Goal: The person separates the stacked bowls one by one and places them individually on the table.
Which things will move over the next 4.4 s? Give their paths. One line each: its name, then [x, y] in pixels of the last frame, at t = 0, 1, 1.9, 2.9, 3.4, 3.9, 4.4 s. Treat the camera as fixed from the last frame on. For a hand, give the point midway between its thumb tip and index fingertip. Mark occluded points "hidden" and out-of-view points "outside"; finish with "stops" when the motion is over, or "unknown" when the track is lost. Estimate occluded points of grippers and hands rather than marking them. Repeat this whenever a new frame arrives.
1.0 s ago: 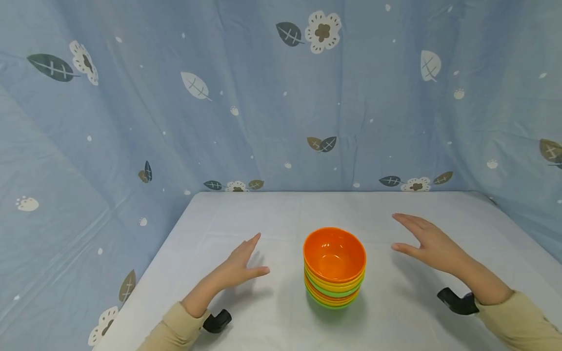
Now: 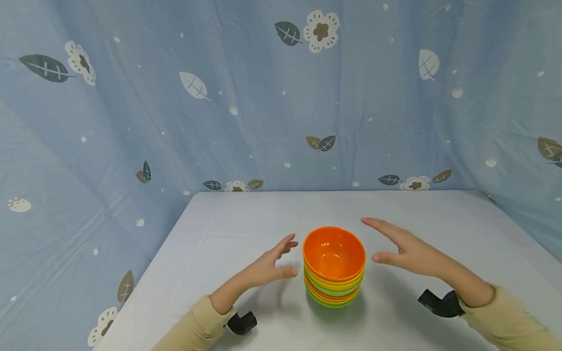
orange plastic bowl: [334, 254] [334, 254] [335, 254] [348, 239] [367, 227] [389, 220] [410, 210]
left hand: [296, 252] [319, 260] [322, 262] [319, 261] [316, 266] stops
right hand: [365, 240] [346, 253] [343, 253] [358, 238] [379, 228] [404, 222] [426, 211]

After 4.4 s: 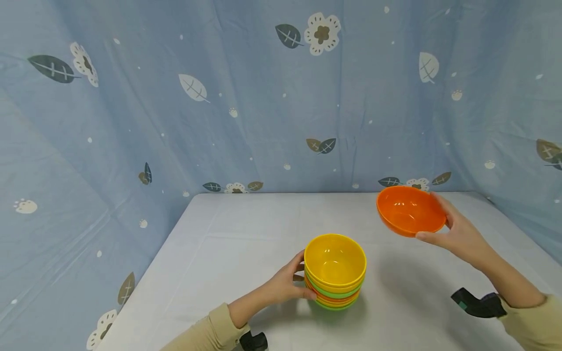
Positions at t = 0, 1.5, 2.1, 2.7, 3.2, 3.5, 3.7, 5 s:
orange plastic bowl: [411, 212] [438, 201] [445, 201] [446, 209] [444, 213] [442, 215] hidden [438, 213]
right hand: [427, 213] [449, 203] [453, 202] [458, 209] unknown

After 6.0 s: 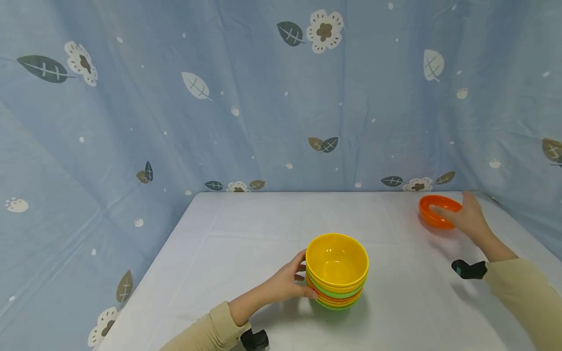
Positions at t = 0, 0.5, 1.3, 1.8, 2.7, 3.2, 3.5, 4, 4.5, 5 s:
yellow plastic bowl: [337, 259] [337, 259] [337, 259] [337, 259] [336, 261] [336, 261] [338, 259] [340, 246] [343, 227] [345, 211]
right hand: [452, 197] [425, 196] [370, 237] [350, 257] [344, 262] [344, 263] [346, 260] [348, 246] [352, 228] [353, 212]

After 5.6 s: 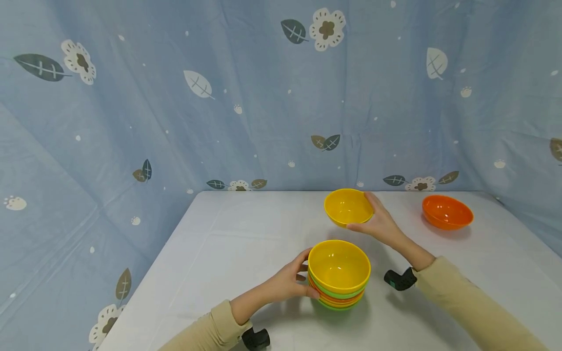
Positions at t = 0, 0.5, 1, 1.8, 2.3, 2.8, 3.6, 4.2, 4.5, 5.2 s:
left hand: [319, 271] [320, 272] [320, 272] [320, 272] [319, 271] [319, 271] [320, 271] [320, 270] [320, 270] [323, 258]
right hand: [355, 208] [351, 212] [347, 213] [347, 215] [347, 215] [357, 214] [362, 237] [353, 260] [352, 266] [349, 277]

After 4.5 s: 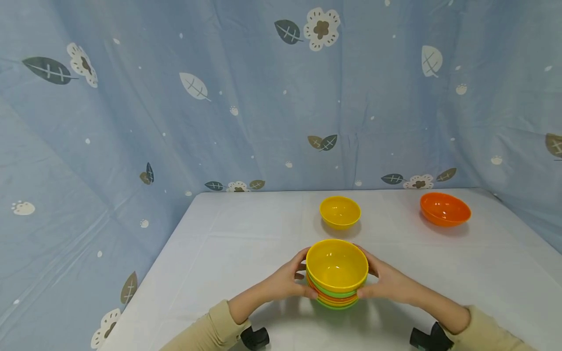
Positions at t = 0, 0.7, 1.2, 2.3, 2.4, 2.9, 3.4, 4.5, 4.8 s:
yellow plastic bowl: [337, 265] [337, 265] [337, 266] [329, 253] [328, 251] [320, 241] [302, 229] [282, 210] [279, 207]
left hand: [318, 271] [321, 259] [326, 258] [319, 247] [318, 246] [309, 239] [291, 228] [272, 209] [270, 207]
right hand: [350, 266] [347, 277] stops

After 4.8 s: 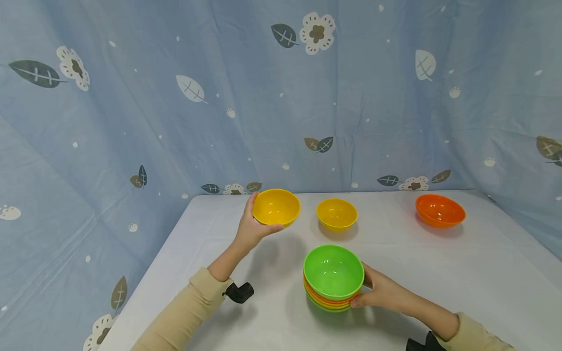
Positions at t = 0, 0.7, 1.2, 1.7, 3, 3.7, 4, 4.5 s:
yellow plastic bowl: [276, 209] [272, 206] [269, 207] [267, 211] [263, 217] [262, 213] stops
left hand: [267, 209] [264, 206] [260, 207] [258, 210] [252, 218] stops

